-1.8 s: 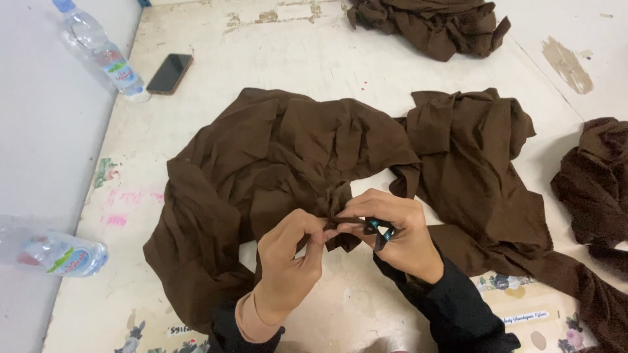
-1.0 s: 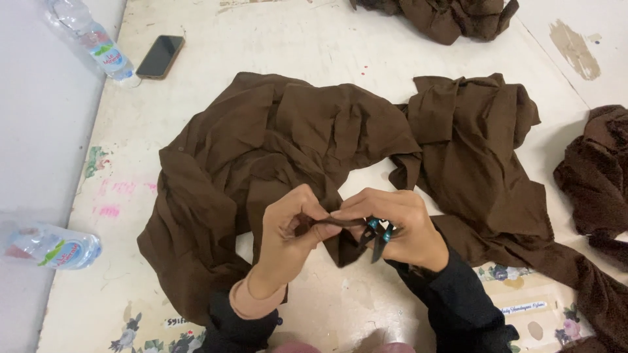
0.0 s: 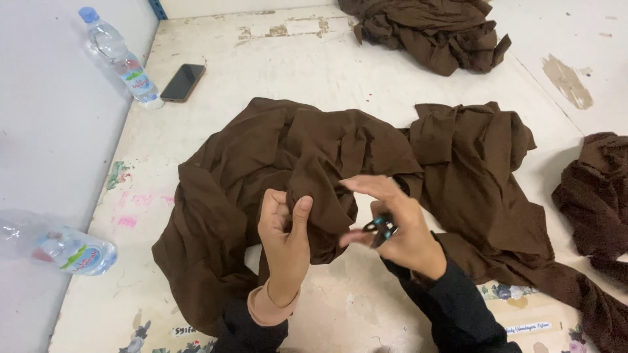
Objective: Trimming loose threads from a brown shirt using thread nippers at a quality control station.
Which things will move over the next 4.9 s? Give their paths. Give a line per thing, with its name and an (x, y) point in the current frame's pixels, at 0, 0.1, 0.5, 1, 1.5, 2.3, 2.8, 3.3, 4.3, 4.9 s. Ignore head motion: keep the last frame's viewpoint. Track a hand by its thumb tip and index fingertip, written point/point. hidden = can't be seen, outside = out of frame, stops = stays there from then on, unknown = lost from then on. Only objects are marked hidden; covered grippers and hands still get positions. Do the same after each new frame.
brown shirt: (289, 176) (288, 178) (280, 186) (279, 186) (284, 188) (278, 215) (290, 219) (287, 223) (286, 216) (276, 195)
black and teal thread nippers: (380, 228) (375, 223) (403, 199) (415, 208) (411, 221) (430, 259) (440, 262) (406, 295) (453, 247) (363, 241)
left hand: (300, 199)/(299, 213) (308, 202)/(291, 224) (301, 205)/(305, 222) (309, 209)/(295, 237) (363, 249)/(349, 228) (323, 251)/(318, 270) (359, 266)/(325, 256) (360, 276)/(333, 263) (384, 314)/(364, 270) (272, 279)/(272, 264)
right hand: (337, 236)/(344, 181) (350, 216)/(350, 193) (377, 197)/(402, 216) (385, 197)/(406, 225) (375, 210)/(387, 228) (413, 270)/(383, 230) (399, 237)/(415, 218) (382, 253)/(376, 261) (414, 236)/(417, 228) (352, 247)/(347, 236)

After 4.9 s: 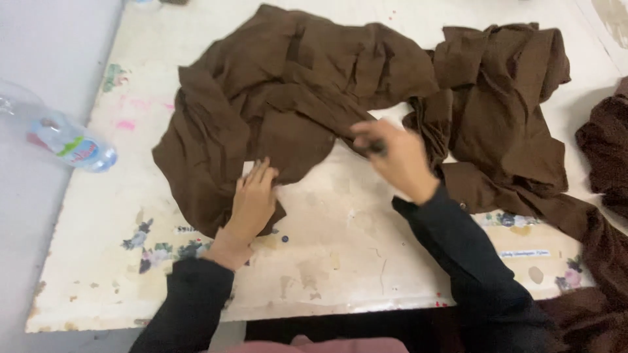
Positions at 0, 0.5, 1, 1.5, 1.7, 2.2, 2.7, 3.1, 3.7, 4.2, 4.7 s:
brown shirt: (285, 103) (281, 111) (279, 122) (289, 125) (285, 126) (280, 123) stops
black and teal thread nippers: (376, 146) (352, 189) (375, 193) (367, 213) (377, 193) (380, 205) (382, 184) (365, 204) (366, 224) (403, 207) (362, 207)
left hand: (276, 190)/(277, 176) (309, 208)/(302, 202) (324, 202)/(317, 209) (351, 212)/(341, 190) (332, 219)/(329, 223) (331, 212)/(325, 224) (319, 213)/(308, 221) (321, 211)/(322, 217) (336, 222)/(327, 213) (332, 223)/(318, 213) (332, 221)/(320, 212)
right hand: (364, 153)/(360, 139) (332, 191)/(332, 189) (350, 202)/(357, 185) (336, 220)/(335, 220) (346, 197)/(345, 200) (350, 223)/(348, 197) (372, 198)/(369, 173) (358, 210)/(355, 201) (356, 207)/(351, 210) (388, 203)/(392, 227) (357, 214)/(355, 203)

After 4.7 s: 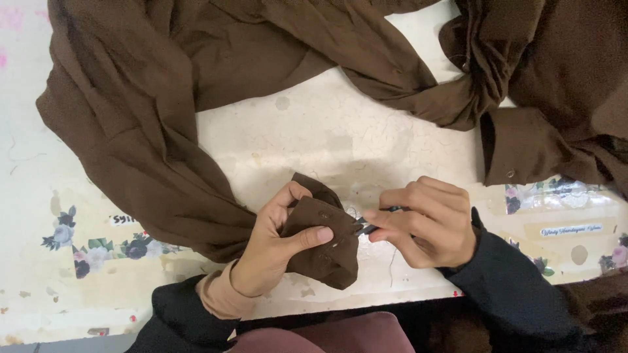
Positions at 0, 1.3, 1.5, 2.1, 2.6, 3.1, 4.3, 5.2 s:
brown shirt: (231, 57) (229, 60) (229, 58) (228, 59) (229, 58) (227, 58) (211, 78) (207, 81)
black and teal thread nippers: (378, 222) (377, 262) (380, 241) (408, 203) (383, 235) (403, 222) (395, 277) (409, 219)
left hand: (330, 231)/(309, 212) (332, 223)/(323, 206) (334, 227)/(319, 209) (323, 223)/(306, 211) (325, 224)/(310, 207) (332, 228)/(319, 211) (330, 233)/(316, 206) (333, 250)/(320, 215)
right hand: (370, 234)/(367, 214) (353, 241)/(342, 241) (348, 231)/(341, 239) (386, 242)/(382, 191) (354, 267)/(358, 213) (370, 223)/(369, 233) (371, 261)/(341, 250) (371, 230)/(389, 241)

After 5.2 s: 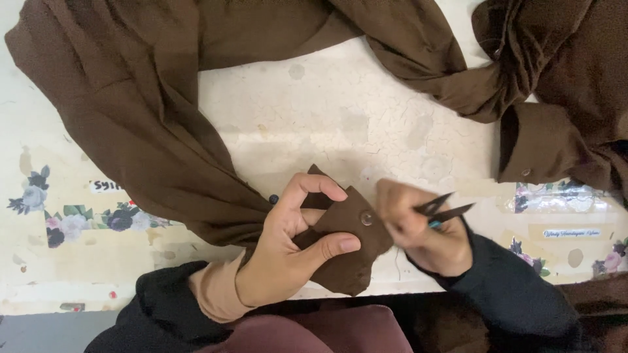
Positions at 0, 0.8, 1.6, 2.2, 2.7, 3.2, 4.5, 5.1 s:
black and teal thread nippers: (439, 213) (586, 284) hidden outside hidden hidden hidden (547, 345)
left hand: (352, 240)/(339, 201) (409, 322)/(395, 261) outside (488, 350)/(484, 323) outside/(481, 335) outside outside outside
right hand: (395, 221)/(413, 234) (476, 275)/(443, 251) unknown

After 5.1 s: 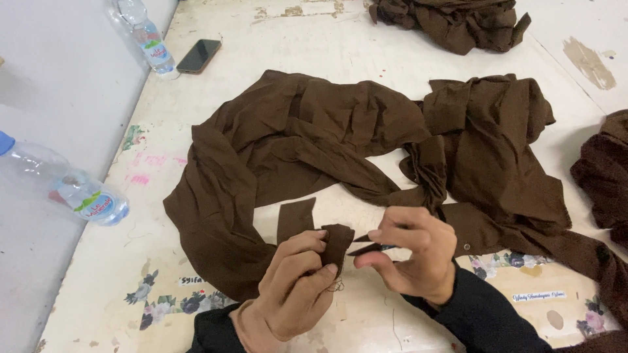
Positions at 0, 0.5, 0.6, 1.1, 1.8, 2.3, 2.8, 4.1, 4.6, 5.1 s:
black and teal thread nippers: (373, 244) (377, 246) (376, 245) (391, 266) (422, 236) (407, 227) (406, 225) (400, 205) (371, 233) (415, 190)
left hand: (329, 267)/(327, 273) (334, 266)/(329, 278) (332, 264)/(330, 277) (317, 246)/(319, 264) (347, 246)/(334, 253) (364, 248)/(332, 226) (325, 218)/(333, 217) (344, 227)/(333, 257) (359, 243)/(342, 262) (322, 218)/(318, 225)
right hand: (358, 257)/(380, 233) (359, 254)/(372, 246) (364, 250)/(377, 245) (372, 269)/(367, 282) (387, 237)/(384, 249) (364, 224)/(365, 232) (369, 216)/(361, 196) (364, 201)/(353, 156) (351, 239)/(333, 220) (380, 189)/(376, 168)

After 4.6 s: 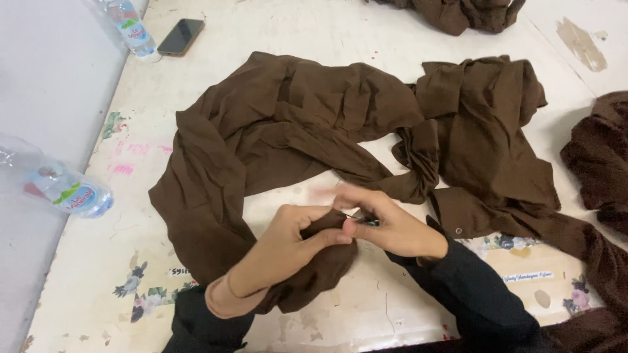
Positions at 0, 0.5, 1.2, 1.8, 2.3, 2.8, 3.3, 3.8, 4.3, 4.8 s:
brown shirt: (281, 135) (284, 137) (289, 134) (290, 134) (291, 135) (280, 140) (288, 141) (283, 137) (284, 137) (299, 135)
black and teal thread nippers: (364, 220) (409, 175) (415, 199) (382, 250) (411, 207) (399, 188) (444, 167) (432, 181) (429, 178) (417, 168)
left hand: (351, 230)/(334, 250) (313, 205)/(309, 213) (349, 241)/(340, 248) (344, 226)/(342, 243) (320, 207)/(324, 203) (323, 222)/(283, 177) (345, 235)/(359, 206) (340, 220)/(322, 244) (344, 215)/(337, 223) (385, 252)/(385, 212)
right hand: (344, 227)/(325, 207) (373, 174)/(369, 153) (380, 189)/(383, 213) (359, 228)/(356, 220) (361, 212)/(377, 207) (366, 178)/(357, 186) (429, 139)/(434, 166) (396, 163)/(425, 203) (398, 162)/(422, 201) (385, 159)/(382, 177)

